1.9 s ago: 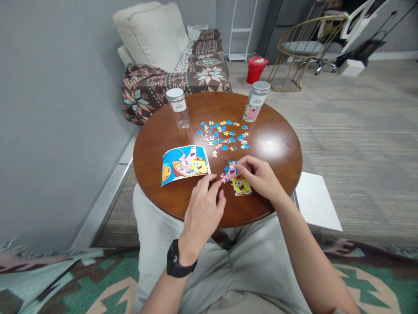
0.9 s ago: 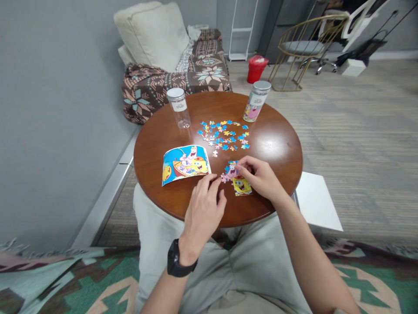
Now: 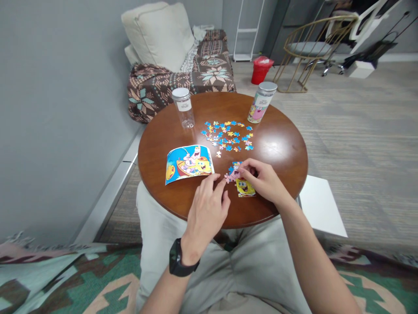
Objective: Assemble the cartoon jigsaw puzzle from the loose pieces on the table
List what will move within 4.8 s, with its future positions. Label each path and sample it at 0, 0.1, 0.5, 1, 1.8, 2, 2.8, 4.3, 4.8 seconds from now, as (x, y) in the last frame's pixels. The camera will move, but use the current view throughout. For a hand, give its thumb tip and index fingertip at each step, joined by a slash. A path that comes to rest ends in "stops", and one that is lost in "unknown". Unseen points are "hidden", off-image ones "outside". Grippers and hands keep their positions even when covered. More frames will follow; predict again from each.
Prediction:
left hand: (224, 192)/(228, 180) (224, 193)/(229, 180) (225, 193)/(229, 181) (224, 193)/(229, 182) (211, 190)/(215, 180) (210, 186)/(212, 174) (212, 187)/(212, 172) (210, 185)/(207, 169) (210, 185)/(206, 170)

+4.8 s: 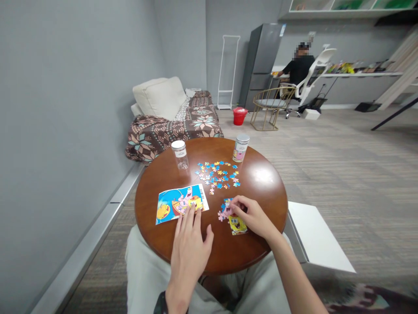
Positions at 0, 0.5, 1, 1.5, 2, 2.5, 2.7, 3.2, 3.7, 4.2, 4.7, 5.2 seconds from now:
left hand: (205, 226)/(201, 209) (213, 232)/(221, 216) (213, 232)/(221, 214) (213, 233)/(221, 216) (213, 232)/(221, 215) (213, 232)/(221, 214) (213, 233)/(220, 216) (213, 233)/(221, 217) (213, 233)/(220, 216) (213, 232)/(220, 217) (211, 230)/(215, 215) (193, 177)/(195, 177)

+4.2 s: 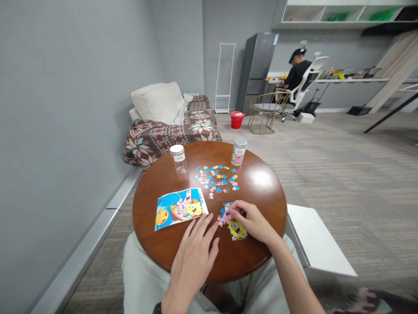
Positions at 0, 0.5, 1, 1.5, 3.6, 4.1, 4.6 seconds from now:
left hand: (214, 237)/(220, 221) (212, 235)/(215, 219) (192, 181)/(194, 181) (192, 178)/(196, 176) (192, 177)/(194, 175) (193, 178)/(195, 175) (194, 180)/(197, 178)

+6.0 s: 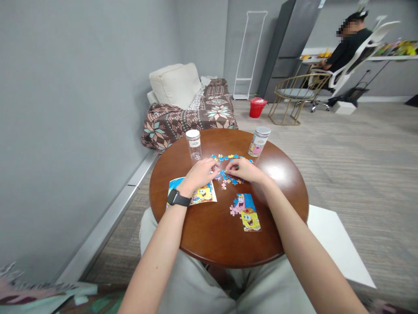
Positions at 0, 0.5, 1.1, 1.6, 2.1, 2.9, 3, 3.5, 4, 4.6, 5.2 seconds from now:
small pink and yellow jigsaw piece: (221, 170) (226, 165) (229, 184) (236, 221) (238, 222) (238, 218) stops
left hand: (219, 170)/(219, 170) (226, 168)/(228, 171) (229, 191)/(228, 192) (233, 224)/(235, 226) (238, 226)/(237, 230) (235, 222)/(237, 222) (235, 222)/(237, 222) (234, 222)/(237, 224) (238, 226)/(241, 223) (238, 221)/(238, 214) (240, 221)/(242, 213)
right hand: (227, 172)/(225, 173) (228, 167)/(227, 159) (230, 174)/(223, 170) (225, 176)/(220, 177) (224, 185)/(225, 189) (224, 188)/(225, 191) stops

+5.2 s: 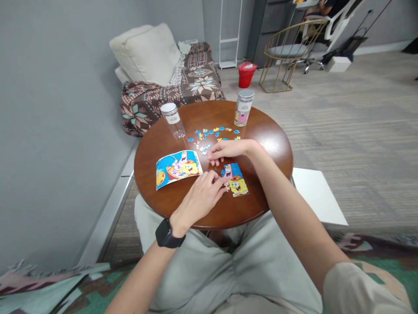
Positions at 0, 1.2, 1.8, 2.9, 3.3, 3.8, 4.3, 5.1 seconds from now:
left hand: (226, 190)/(228, 182) (226, 197)/(228, 196) (227, 197)/(232, 193) (209, 124)/(209, 125) (199, 138)/(200, 138) (195, 144)/(190, 147) (206, 155)/(200, 146) (211, 154)/(208, 140)
right hand: (207, 162)/(211, 165) (207, 162)/(210, 164) (207, 161)/(210, 164) (209, 138)/(210, 143) (227, 129)/(223, 127) (228, 136)/(220, 131) (223, 138)/(216, 133) (222, 139)/(214, 135)

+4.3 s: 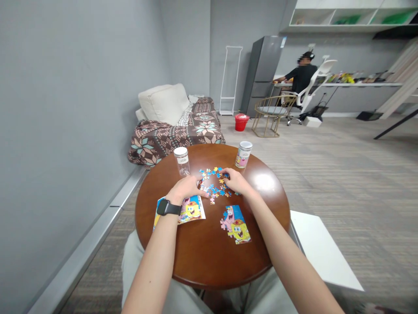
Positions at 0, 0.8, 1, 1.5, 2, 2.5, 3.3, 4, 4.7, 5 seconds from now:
left hand: (210, 194)/(204, 185) (215, 194)/(212, 180) (215, 191)/(211, 180) (211, 188)/(210, 182) (207, 183)/(205, 184) (206, 183)/(207, 182) (204, 189)/(208, 188) stops
right hand: (226, 179)/(219, 173) (224, 179)/(217, 175) (223, 180)/(217, 175) (224, 182)/(217, 177) (224, 184)/(216, 177) (225, 185)/(214, 177) (222, 180)/(216, 179) (219, 171)/(220, 168) (218, 172)/(220, 168) (218, 177)/(221, 168)

